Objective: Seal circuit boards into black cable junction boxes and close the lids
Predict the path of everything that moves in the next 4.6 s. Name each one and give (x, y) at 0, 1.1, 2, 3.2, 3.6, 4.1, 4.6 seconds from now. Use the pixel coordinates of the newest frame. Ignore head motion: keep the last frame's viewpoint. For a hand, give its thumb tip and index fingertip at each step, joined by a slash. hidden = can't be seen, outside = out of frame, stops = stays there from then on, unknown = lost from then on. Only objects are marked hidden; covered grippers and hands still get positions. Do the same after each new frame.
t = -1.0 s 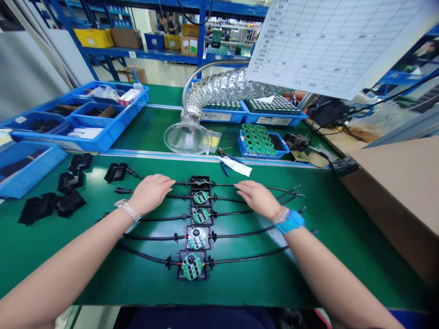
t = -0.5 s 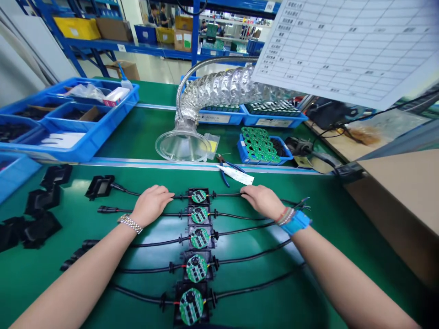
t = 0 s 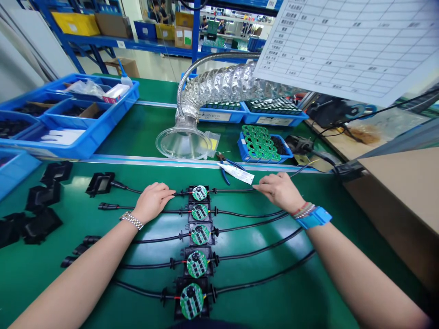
white sealant tube: (238, 173) (238, 173) (201, 198) (196, 207) (207, 216) (211, 213) (216, 218)
black junction box with round circuit board and cables: (200, 193) (199, 194) (195, 215) stops
left hand: (173, 196)/(175, 193) (172, 194)/(173, 194) (191, 220)/(192, 197) (198, 232)/(195, 237) (206, 242)/(200, 249) (209, 243)/(209, 246) (203, 241)/(198, 255)
right hand: (257, 188)/(253, 190) (221, 194)/(219, 196) (206, 211)/(204, 196) (193, 249)/(194, 244) (200, 245)/(212, 241) (212, 229)/(222, 228) (195, 247)/(198, 242)

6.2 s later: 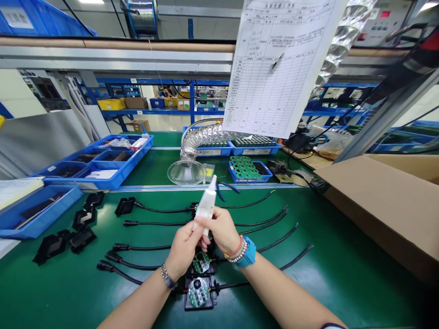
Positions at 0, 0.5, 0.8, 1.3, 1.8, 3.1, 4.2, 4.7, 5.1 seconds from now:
white sealant tube: (206, 206) (207, 209) (209, 212) (195, 208) (224, 196) (211, 200) (213, 205) (206, 202) (207, 202)
left hand: (206, 225)/(207, 237) (206, 226)/(203, 240) (208, 228)/(210, 226) (180, 210)/(179, 201) (206, 232)/(205, 220) (234, 294)/(228, 295) stops
right hand: (197, 218)/(201, 223) (203, 212)/(210, 221) (205, 217)/(214, 222) (206, 214)/(198, 216) (222, 186)/(221, 207) (203, 198)/(214, 204) (204, 203)/(216, 208) (196, 199)/(208, 204) (198, 200)/(210, 204)

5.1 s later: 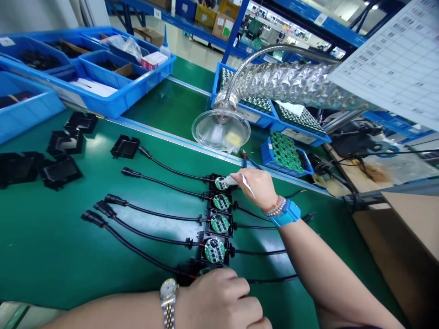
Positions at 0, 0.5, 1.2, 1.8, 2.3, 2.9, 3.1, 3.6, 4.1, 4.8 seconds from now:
white sealant tube: (239, 181) (241, 187) (249, 194) (251, 202) (251, 198) (241, 197) (243, 200) (250, 212) (249, 220) (255, 233)
left hand: outside/(255, 323) outside/(254, 321) outside/(254, 321) outside/(253, 321) (261, 327)/(252, 321) (262, 327)/(253, 322) (261, 328)/(253, 322) (258, 325)/(252, 321) stops
right hand: (231, 175)/(239, 183) (231, 181)/(239, 188) (244, 188)/(251, 201) (243, 197)/(249, 206) (244, 194)/(249, 203) (234, 191)/(242, 203) (234, 195)/(243, 205) (236, 204)/(246, 212) (240, 214)/(246, 223) (243, 224)/(255, 235)

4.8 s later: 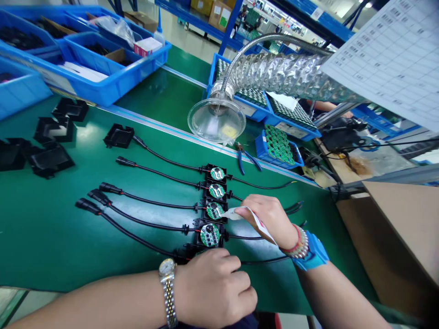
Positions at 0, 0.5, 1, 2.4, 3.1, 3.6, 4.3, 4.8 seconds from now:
white sealant tube: (248, 217) (235, 206) (238, 211) (247, 248) (256, 261) (254, 257) (253, 256) (239, 246)
left hand: (247, 299)/(246, 295) (248, 299)/(244, 296) (247, 298)/(244, 294) (197, 173)/(199, 165) (198, 172)/(200, 165) (198, 173)/(201, 167) stops
right hand: (237, 208)/(248, 219) (224, 199)/(230, 207) (227, 204)/(236, 213) (234, 242)/(242, 245) (237, 256)/(248, 255) (236, 250)/(247, 252) (237, 248)/(246, 251) (227, 240)/(236, 244)

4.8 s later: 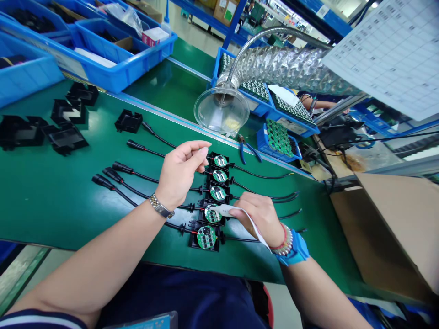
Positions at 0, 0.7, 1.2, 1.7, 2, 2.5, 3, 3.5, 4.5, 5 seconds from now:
white sealant tube: (241, 217) (241, 221) (246, 231) (254, 242) (250, 251) (251, 265) (252, 259) (238, 249) (246, 286) (275, 170)
right hand: (231, 210)/(238, 217) (227, 213)/(238, 221) (228, 224)/(241, 228) (236, 236)/(245, 238) (235, 247)/(240, 247) (232, 260)/(242, 258) (235, 256)/(242, 253) (221, 245)/(231, 244) (226, 286)/(237, 272) (271, 160)/(268, 171)

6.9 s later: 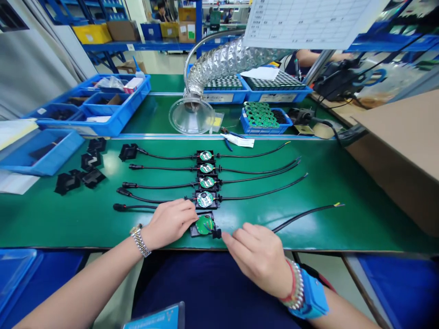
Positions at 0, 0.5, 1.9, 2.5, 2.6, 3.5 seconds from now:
left hand: (196, 217)/(196, 221) (196, 245)/(201, 234) (196, 241)/(206, 232) (196, 240)/(205, 231) (197, 240)/(205, 231) (205, 245)/(212, 235)
right hand: (230, 242)/(224, 237) (219, 246)/(217, 246) (223, 221)/(220, 225) (219, 229)/(221, 231) (220, 228)/(221, 231) (235, 225)/(229, 225)

